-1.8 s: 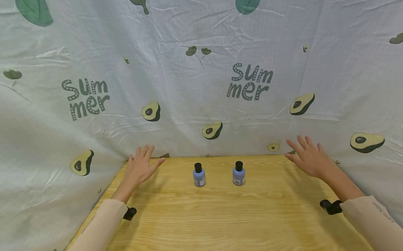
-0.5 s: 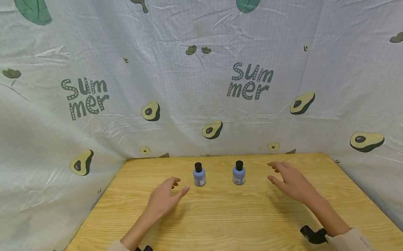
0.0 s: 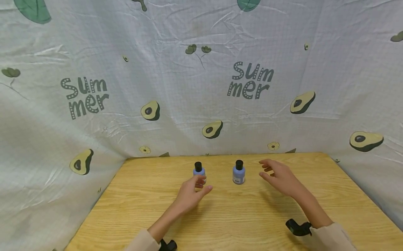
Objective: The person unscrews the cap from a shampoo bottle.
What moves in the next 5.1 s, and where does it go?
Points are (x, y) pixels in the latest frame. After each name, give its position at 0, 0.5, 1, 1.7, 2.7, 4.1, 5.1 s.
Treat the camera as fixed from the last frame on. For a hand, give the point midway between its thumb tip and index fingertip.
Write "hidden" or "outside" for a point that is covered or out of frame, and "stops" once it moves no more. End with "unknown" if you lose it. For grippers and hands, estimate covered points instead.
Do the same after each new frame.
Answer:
small blue shampoo bottle with black cap: (239, 174) (239, 174) (239, 173) (234, 181) (226, 198) (223, 203) (224, 203)
left hand: (207, 181) (224, 172) (236, 169) (235, 177) (227, 196) (227, 203) (228, 204)
right hand: (256, 168) (254, 167) (254, 167) (246, 171) (231, 186) (226, 196) (227, 196)

